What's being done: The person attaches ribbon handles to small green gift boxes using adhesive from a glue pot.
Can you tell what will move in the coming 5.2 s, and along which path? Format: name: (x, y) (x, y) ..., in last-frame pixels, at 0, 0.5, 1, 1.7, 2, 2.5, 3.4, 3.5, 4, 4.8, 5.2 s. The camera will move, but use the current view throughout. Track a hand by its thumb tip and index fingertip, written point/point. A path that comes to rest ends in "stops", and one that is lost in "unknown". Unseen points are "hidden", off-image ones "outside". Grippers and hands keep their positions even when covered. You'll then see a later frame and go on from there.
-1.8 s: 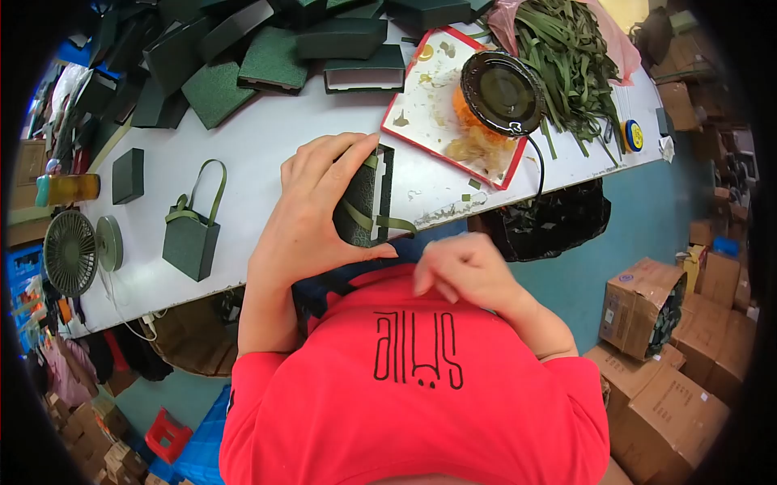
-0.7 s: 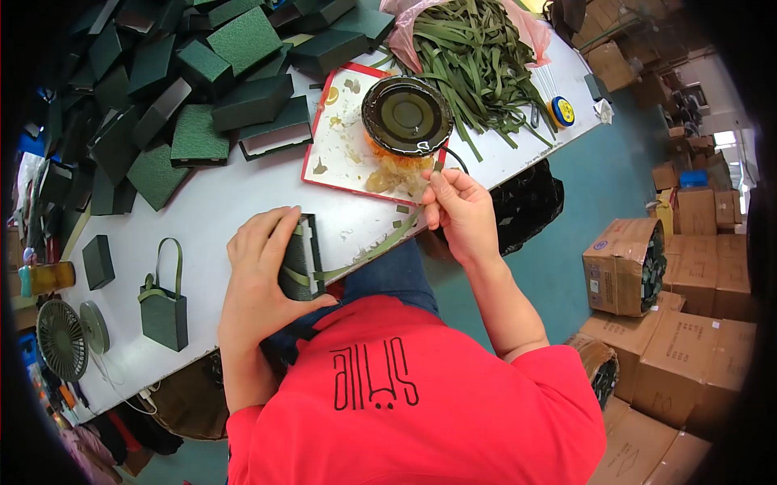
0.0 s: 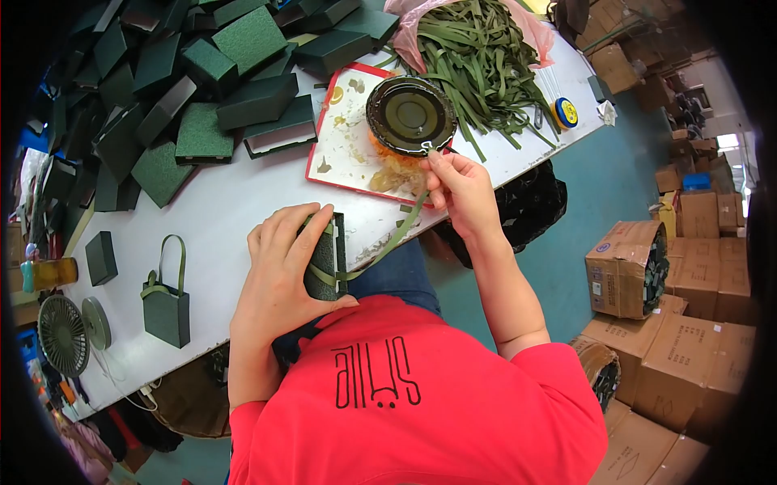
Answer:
green gift box: (325, 257) (319, 260) (331, 274) (319, 268) (310, 266) (314, 266) (197, 264) (157, 278) (170, 319) stops
green gift box: (257, 102) (257, 102) (257, 102) (257, 102) (257, 102) (257, 102) (257, 102) (257, 102) (257, 102) (239, 236) (257, 228)
olive green ribbon: (402, 230) (402, 267) (378, 294) (370, 264) (343, 244) (346, 246) (237, 224) (182, 241) hidden hidden (173, 247)
left hand: (345, 302)/(331, 211) (341, 305)/(317, 209) (351, 318)/(334, 216) (343, 312)/(320, 213) (337, 308)/(303, 209) (336, 310)/(311, 209) (238, 273)/(181, 222) (194, 279)/(133, 246) (209, 235)/(175, 192) (214, 220)/(209, 185) (271, 248)/(227, 192)
right hand: (434, 154)/(424, 166) (409, 207)/(404, 221) (352, 245)/(363, 261) (366, 227)/(363, 228) (357, 279)/(343, 266) (359, 277)/(350, 269) (379, 241)/(372, 236) (383, 236)/(378, 230) (494, 168)/(491, 161) (481, 157)/(487, 159) (480, 161)/(483, 147)

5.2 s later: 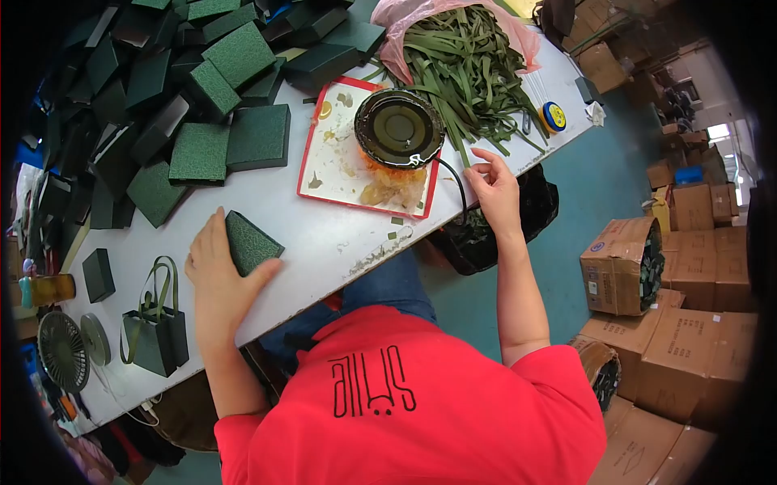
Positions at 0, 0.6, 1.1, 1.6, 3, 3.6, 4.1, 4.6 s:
green gift box: (251, 244) (257, 249) (258, 248) (259, 249) (305, 275) (299, 261) (289, 276) (289, 283)
olive green ribbon: (459, 148) (458, 169) (431, 177) (426, 172) (362, 248) (362, 255) (365, 276) (391, 254)
left hand: (266, 263)/(221, 210) (280, 274)/(233, 212) (281, 276)/(235, 214) (280, 276)/(236, 213) (317, 315)/(297, 222) (313, 299)/(285, 217) (304, 316)/(273, 233) (305, 324)/(277, 240)
right hand: (469, 170)/(472, 156) (492, 194)/(487, 177) (434, 180)/(428, 175) (428, 165)/(425, 173) (334, 296)/(354, 304) (371, 298)/(365, 302) (412, 248)/(397, 237) (458, 201)/(445, 195)

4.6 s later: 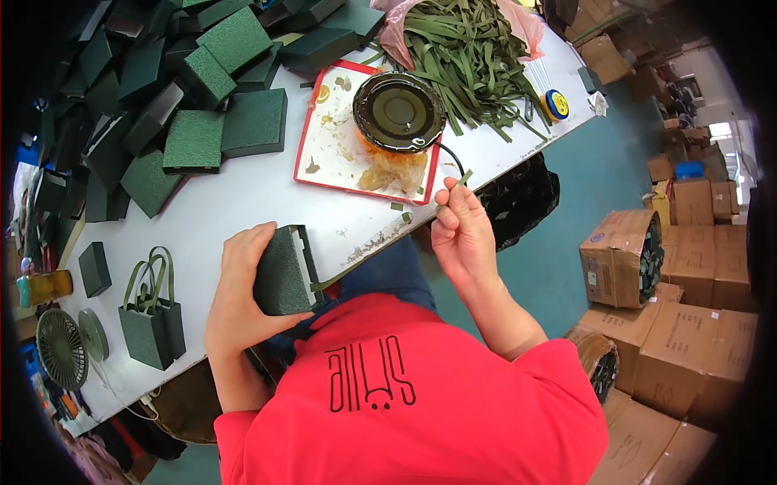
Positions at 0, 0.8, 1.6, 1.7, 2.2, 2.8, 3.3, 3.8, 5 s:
green gift box: (285, 272) (314, 267) (320, 276) (319, 277) (323, 284) (306, 271) (308, 271) (319, 272) (238, 242)
olive green ribbon: (391, 240) (395, 232) (384, 292) (383, 293) (367, 292) (352, 241) (354, 238) (366, 290) hidden
left hand: (302, 313)/(273, 226) (322, 308)/(307, 222) (326, 316)/(315, 224) (326, 315)/(315, 224) (329, 313)/(332, 240) (319, 307)/(303, 220) (320, 305)/(305, 225) (327, 307)/(319, 228) (265, 279)/(255, 260)
right hand: (460, 187)/(447, 180) (426, 149)/(424, 159) (355, 248)/(360, 257) (352, 248)/(358, 258) (349, 253)/(363, 268) (349, 272)/(357, 276) (355, 255)/(365, 263) (348, 246)/(350, 253) (475, 139)/(474, 134)

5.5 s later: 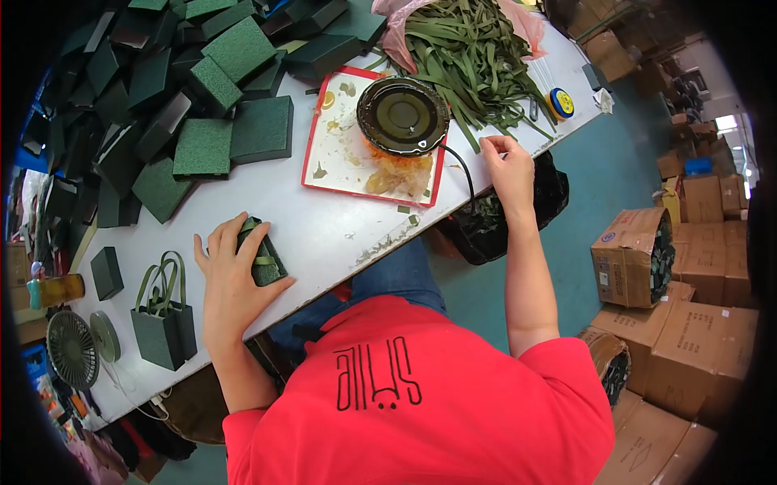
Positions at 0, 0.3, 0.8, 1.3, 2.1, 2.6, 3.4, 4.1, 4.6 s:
green gift box: (261, 252) (262, 254) (263, 253) (265, 246) (265, 247) (265, 248) (293, 260) (304, 270) (298, 262)
olive green ribbon: (263, 261) (266, 262) (267, 262) (266, 256) (265, 257) (265, 257) (289, 279) (307, 288) (297, 280)
olive green ribbon: (472, 139) (468, 136) (487, 150) (497, 149) (430, 195) (426, 212) (338, 298) (343, 292) (333, 282)
right hand: (482, 144)/(485, 143) (474, 144)/(479, 150) (486, 158)/(493, 163) (536, 136)/(536, 128) (438, 154)/(434, 162) (431, 153)/(432, 162) (322, 280)/(335, 286) (327, 284)/(345, 292) (329, 265)/(336, 282)

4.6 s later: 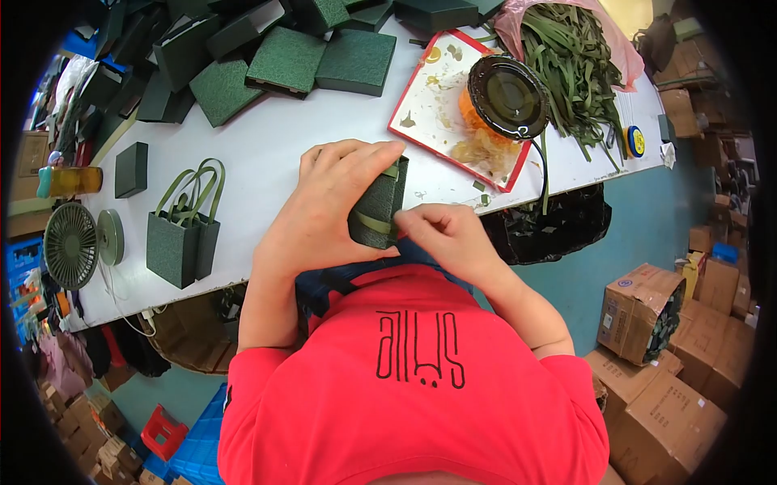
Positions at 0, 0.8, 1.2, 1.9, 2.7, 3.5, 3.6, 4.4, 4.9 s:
green gift box: (171, 251) (171, 251) (171, 251) (171, 251) (171, 251) (171, 251) (171, 251) (171, 251) (144, 317)
green gift box: (378, 204) (384, 208) (336, 199) (396, 210) (390, 219) (394, 237) (391, 232) (277, 170) (183, 261)
olive green ribbon: (370, 222) (373, 233) (321, 219) (385, 230) (377, 238) (390, 252) (386, 247) hidden hidden
olive green ribbon: (399, 236) (440, 223) (446, 210) (494, 200) (470, 262) (424, 258) (424, 255) (343, 139) (203, 194)
left hand: (386, 242)/(401, 152) (395, 256)/(400, 150) (354, 248)/(337, 148) (400, 260)/(418, 160) (397, 271)/(415, 163) (396, 275)/(426, 184) (395, 273)/(419, 177) (313, 199)/(286, 131) (210, 262)/(170, 236)
right hand: (403, 217)/(400, 237) (472, 208)/(444, 193) (526, 189)/(507, 172) (532, 144)/(516, 153) (470, 201)/(462, 215) (416, 207)/(422, 226) (421, 200)/(420, 223) (463, 180)/(452, 167) (501, 176)/(493, 167)

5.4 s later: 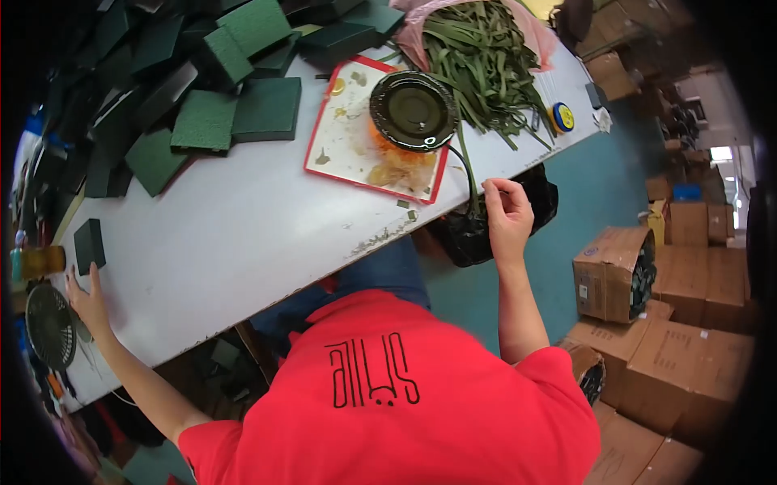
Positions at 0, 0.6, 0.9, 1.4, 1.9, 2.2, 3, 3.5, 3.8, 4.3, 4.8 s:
green gift box: (90, 246) (163, 232) (204, 240) (243, 236) (268, 227) (274, 233) (298, 245) (305, 253) (310, 256) (287, 234) (289, 240)
olive green ribbon: (470, 176) (469, 166) (489, 215) (425, 193) (422, 202) (420, 199) (384, 220) (336, 286) (339, 288) (332, 253) (364, 241)
left hand: (91, 267)/(71, 265) (163, 259)/(142, 214) (221, 262)/(189, 209) (259, 270)/(240, 198) (244, 262)/(248, 224) (308, 261)/(263, 193) (323, 291)/(296, 197) (328, 297)/(307, 200) (330, 295)/(314, 209) (320, 271)/(277, 185) (321, 281)/(275, 195)
right hand: (487, 186)/(487, 184) (479, 201)/(481, 214) (484, 225)/(498, 238) (434, 192)/(433, 179) (445, 159)/(439, 163) (438, 152)/(434, 160) (390, 229)/(392, 232) (329, 275)/(346, 281) (330, 276)/(347, 283) (365, 246)/(355, 248) (411, 220)/(392, 211)

